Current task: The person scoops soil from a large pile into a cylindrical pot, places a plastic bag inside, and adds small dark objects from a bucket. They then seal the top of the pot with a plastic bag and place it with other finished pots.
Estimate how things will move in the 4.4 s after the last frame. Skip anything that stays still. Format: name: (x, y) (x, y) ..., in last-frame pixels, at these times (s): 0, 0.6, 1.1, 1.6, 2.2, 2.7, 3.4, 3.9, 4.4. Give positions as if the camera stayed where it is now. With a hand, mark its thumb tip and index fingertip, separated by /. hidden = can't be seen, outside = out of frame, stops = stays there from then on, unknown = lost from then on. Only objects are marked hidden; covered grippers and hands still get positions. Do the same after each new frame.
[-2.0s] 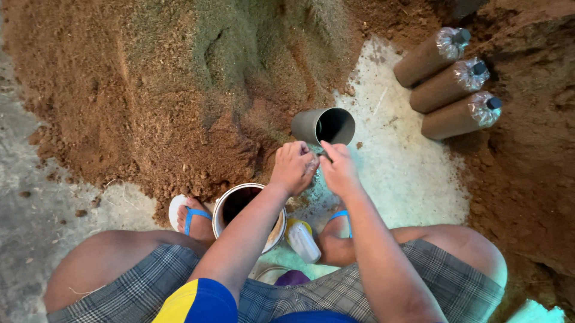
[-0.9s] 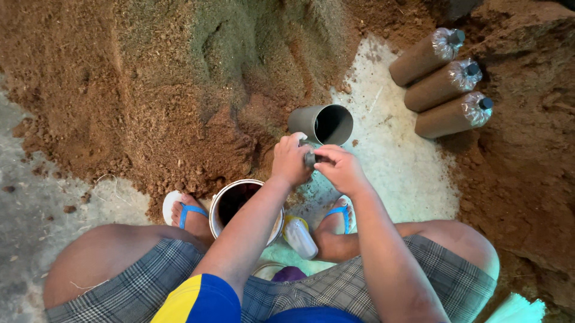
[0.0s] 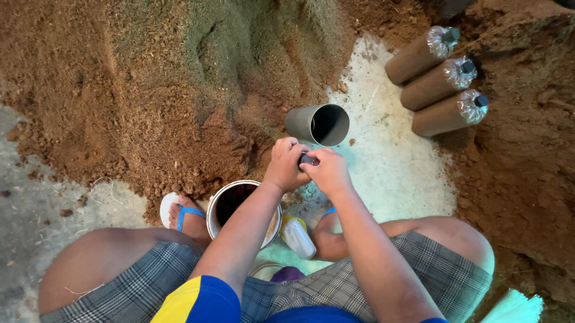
left hand: (308, 168)/(308, 152) (306, 167)/(301, 157) (303, 168)/(301, 155) (302, 167)/(299, 158) stops
right hand: (304, 165)/(308, 154) (304, 163)/(308, 164) (300, 165)/(309, 151) (298, 162)/(303, 163) (304, 168)/(307, 164) (296, 163)/(299, 158) (296, 162)/(297, 163) (296, 167)/(295, 161) (296, 163)/(301, 165)

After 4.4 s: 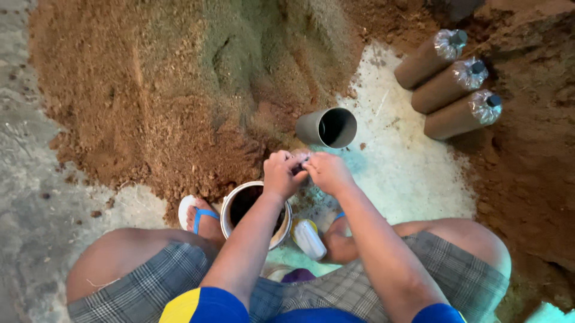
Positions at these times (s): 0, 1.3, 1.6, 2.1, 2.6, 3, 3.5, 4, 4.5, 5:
left hand: (308, 173)/(304, 163) (308, 174)/(304, 160) (308, 173)/(303, 160) (309, 171)/(304, 158) (313, 170)/(307, 153) (314, 167)/(308, 154) (296, 156)/(293, 160) (307, 156)/(306, 156) (302, 151)/(298, 157) (307, 161)/(313, 146)
right hand: (305, 166)/(310, 167) (311, 168)/(314, 164) (307, 176)/(312, 181) (313, 170)/(316, 168) (312, 168)/(316, 166) (309, 169)/(311, 162) (308, 171)/(312, 164) (308, 169)/(308, 157) (301, 169)/(304, 150) (302, 170)/(301, 155)

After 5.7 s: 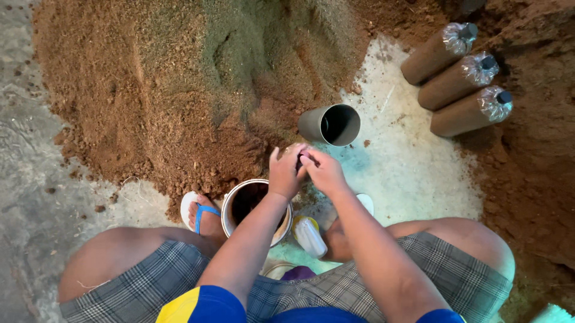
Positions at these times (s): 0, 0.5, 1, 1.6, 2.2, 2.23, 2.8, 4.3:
soil-filled clear plastic bag: (303, 160) (308, 161) (310, 158) (310, 158) (306, 163) (306, 163) (306, 165) (315, 171)
red plastic cap: hidden (319, 152) (313, 147) (311, 150) (308, 155) (308, 155) (310, 158) (325, 155)
left hand: (309, 163)/(305, 145) (319, 168)/(311, 151) (316, 161)/(314, 143) (315, 163)/(315, 144) (309, 159)/(298, 139) (309, 160)/(296, 140) (313, 167)/(298, 146) (335, 153)/(322, 164)
right hand: (301, 158)/(302, 151) (317, 149)/(317, 141) (314, 150)/(314, 143) (308, 154)/(322, 144) (308, 155)/(324, 151) (308, 155)/(324, 151) (307, 149)/(323, 149) (333, 141)/(323, 156)

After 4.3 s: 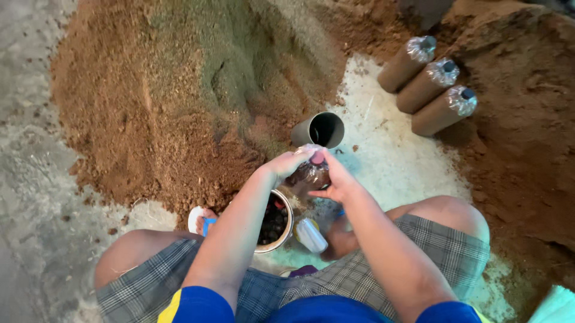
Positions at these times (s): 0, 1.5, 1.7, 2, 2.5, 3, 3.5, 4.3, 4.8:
soil-filled clear plastic bag: (310, 172) (434, 156) (432, 154) (442, 152) (467, 138) (464, 138) (469, 136) (463, 139) (463, 139)
red plastic cap: (317, 157) (454, 146) (452, 144) (463, 142) (492, 126) stops
left hand: (325, 152)/(315, 165) (430, 145)/(421, 145) (430, 149)/(415, 148) (444, 140)/(427, 141) (478, 139)/(463, 129) (463, 148)/(452, 135) (476, 149)/(463, 134) (350, 146)/(348, 147) (269, 153)/(267, 156)
right hand: (323, 144)/(317, 160) (468, 145)/(457, 153) (474, 140)/(458, 153) (470, 147)/(448, 149) (491, 135)/(478, 140) (492, 136)/(475, 140) (503, 135)/(479, 143) (384, 138)/(383, 144) (297, 141)/(289, 130)

